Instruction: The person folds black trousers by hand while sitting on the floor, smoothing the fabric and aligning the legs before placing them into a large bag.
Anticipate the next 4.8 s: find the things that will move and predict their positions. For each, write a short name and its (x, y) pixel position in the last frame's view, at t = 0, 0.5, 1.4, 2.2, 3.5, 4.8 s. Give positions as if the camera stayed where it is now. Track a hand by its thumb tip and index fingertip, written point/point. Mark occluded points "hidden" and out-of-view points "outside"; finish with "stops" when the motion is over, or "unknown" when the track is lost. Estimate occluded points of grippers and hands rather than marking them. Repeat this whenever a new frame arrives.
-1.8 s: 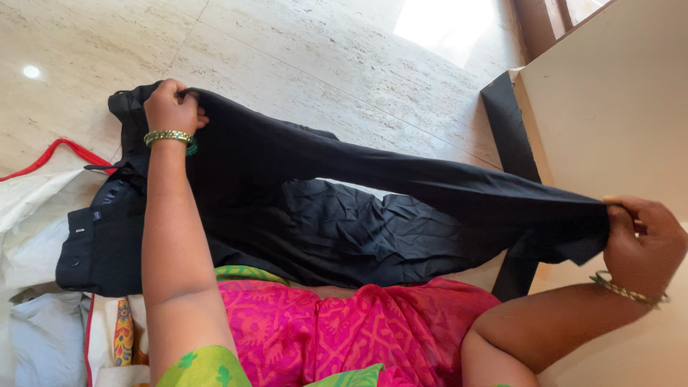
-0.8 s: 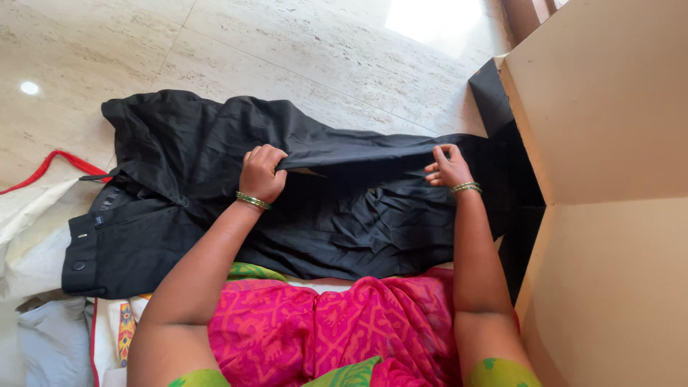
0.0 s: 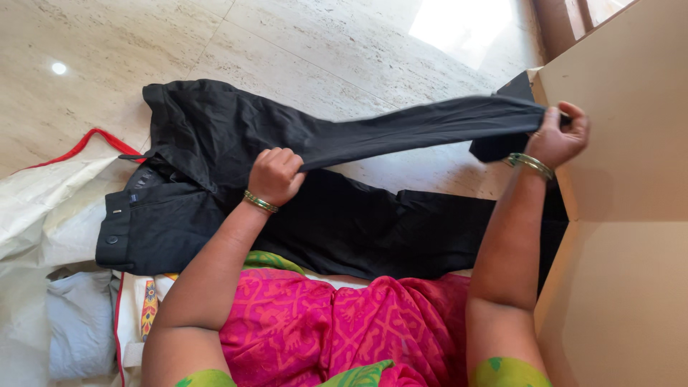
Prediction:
black trousers: (317, 193) (315, 188) (298, 174) (299, 176) (306, 175) (318, 178)
left hand: (304, 172)/(298, 168) (313, 175)/(306, 169) (231, 150)/(213, 127) (236, 143)/(214, 120) (301, 177)/(297, 150) (298, 243)/(299, 232)
right hand: (543, 114)/(550, 111) (491, 179)/(506, 170) (531, 176)/(536, 161) (506, 169)/(512, 165) (443, 162)/(455, 149) (522, 189)/(531, 203)

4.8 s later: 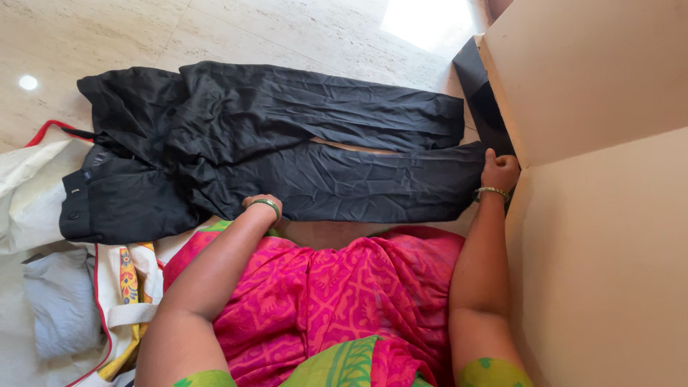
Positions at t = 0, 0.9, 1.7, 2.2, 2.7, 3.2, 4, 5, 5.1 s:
black trousers: (285, 156) (288, 152) (276, 147) (272, 146) (269, 149) (276, 147) stops
left hand: (271, 223)/(272, 213) (318, 229)/(311, 208) (316, 210)/(300, 180) (312, 206)/(298, 179) (290, 196)/(270, 169) (285, 190)/(260, 159) (301, 202)/(273, 163) (318, 206)/(299, 168) (318, 206)/(299, 168)
right hand: (486, 151)/(496, 165) (471, 189)/(493, 180) (376, 174)/(385, 154) (427, 155)/(447, 148) (344, 174)/(349, 152) (456, 161)/(469, 158) (424, 157)/(442, 147) (425, 158)/(441, 150) (433, 159)/(450, 150)

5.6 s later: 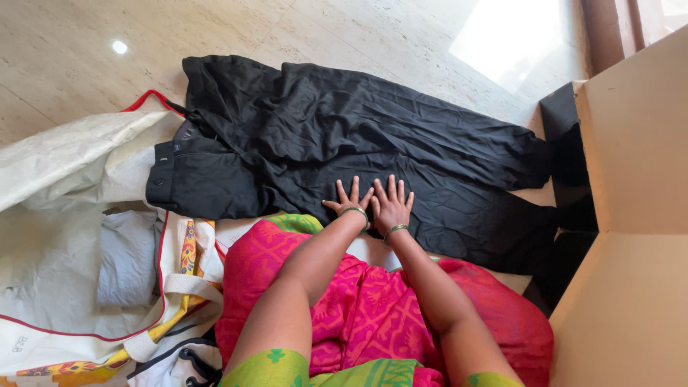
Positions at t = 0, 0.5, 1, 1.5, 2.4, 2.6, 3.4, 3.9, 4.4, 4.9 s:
left hand: (375, 227)/(371, 188) (379, 228)/(371, 187) (381, 217)/(375, 181) (378, 219)/(367, 179) (380, 215)/(377, 180) (380, 218)/(375, 181) (394, 215)/(388, 182) (378, 204)/(365, 171) (363, 171)/(359, 151) (330, 137)/(329, 136)
right hand: (378, 195)/(383, 177) (477, 186)/(492, 183) (415, 182)/(425, 167) (423, 176)/(437, 164) (391, 186)/(398, 169) (393, 182)/(401, 165) (467, 185)/(482, 177) (441, 179)/(455, 171) (522, 184)/(540, 188) (536, 163)/(536, 165)

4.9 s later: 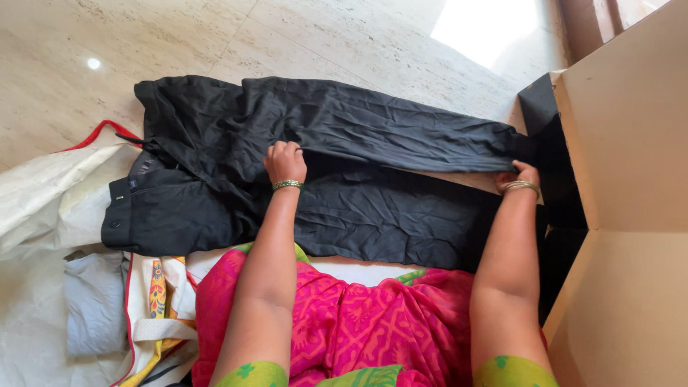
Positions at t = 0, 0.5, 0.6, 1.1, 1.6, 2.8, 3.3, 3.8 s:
black trousers: (320, 167) (320, 175) (319, 175) (323, 171) (328, 175) (326, 166) (325, 122) (331, 114)
left hand: (301, 152)/(300, 152) (326, 160)/(319, 146) (332, 166)/(324, 145) (333, 178)/(326, 152) (190, 188)/(155, 187) (113, 177)/(91, 175) (87, 58)/(70, 55) (115, 26)/(102, 26)
right hand: (515, 156)/(515, 158) (504, 171)/(522, 163) (456, 159)/(468, 148) (483, 173)/(497, 160) (512, 209)/(536, 214) (564, 233)/(568, 230) (594, 154)/(599, 158) (567, 136)/(581, 130)

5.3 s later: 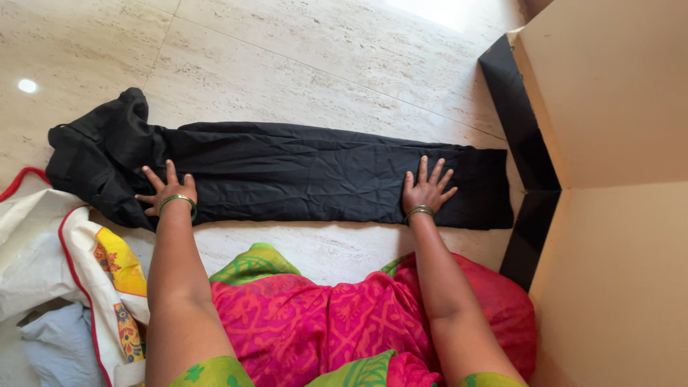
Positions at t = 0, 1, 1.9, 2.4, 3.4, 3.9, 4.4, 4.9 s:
black trousers: (279, 172) (287, 182) (276, 175) (279, 175) (292, 174) (297, 174) stops
left hand: (189, 176)/(169, 162) (287, 149)/(284, 147) (282, 136)/(278, 123) (354, 189)/(353, 166) (335, 207)/(350, 185) (334, 214)/(347, 186) (372, 226)/(374, 190) (371, 225)/(374, 193)
right hand: (408, 173)/(425, 157) (413, 168)/(424, 152) (420, 160)/(432, 144) (461, 159)/(475, 145) (488, 198)/(496, 195) (503, 201)/(518, 193) (493, 185)/(502, 178) (456, 179)/(460, 171)

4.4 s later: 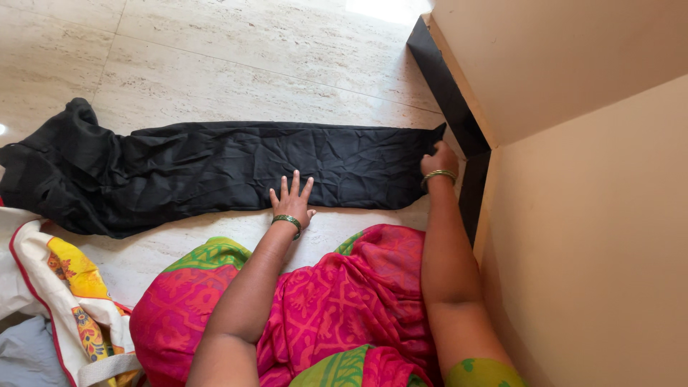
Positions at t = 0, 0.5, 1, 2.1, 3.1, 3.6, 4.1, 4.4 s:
black trousers: (226, 168) (228, 166) (229, 164) (227, 157) (215, 154) stops
left hand: (314, 213)/(311, 177) (314, 212)/(313, 180) (314, 212)/(313, 179) (309, 211)/(302, 173) (314, 163)/(320, 154) (318, 164)/(322, 153) stops
right hand: (428, 157)/(436, 148) (390, 155)/(394, 147) (430, 163)/(451, 166) (432, 179)/(441, 182) (408, 160)/(417, 159) (403, 185)/(412, 179) (421, 193)/(420, 176) (415, 171)/(423, 173)

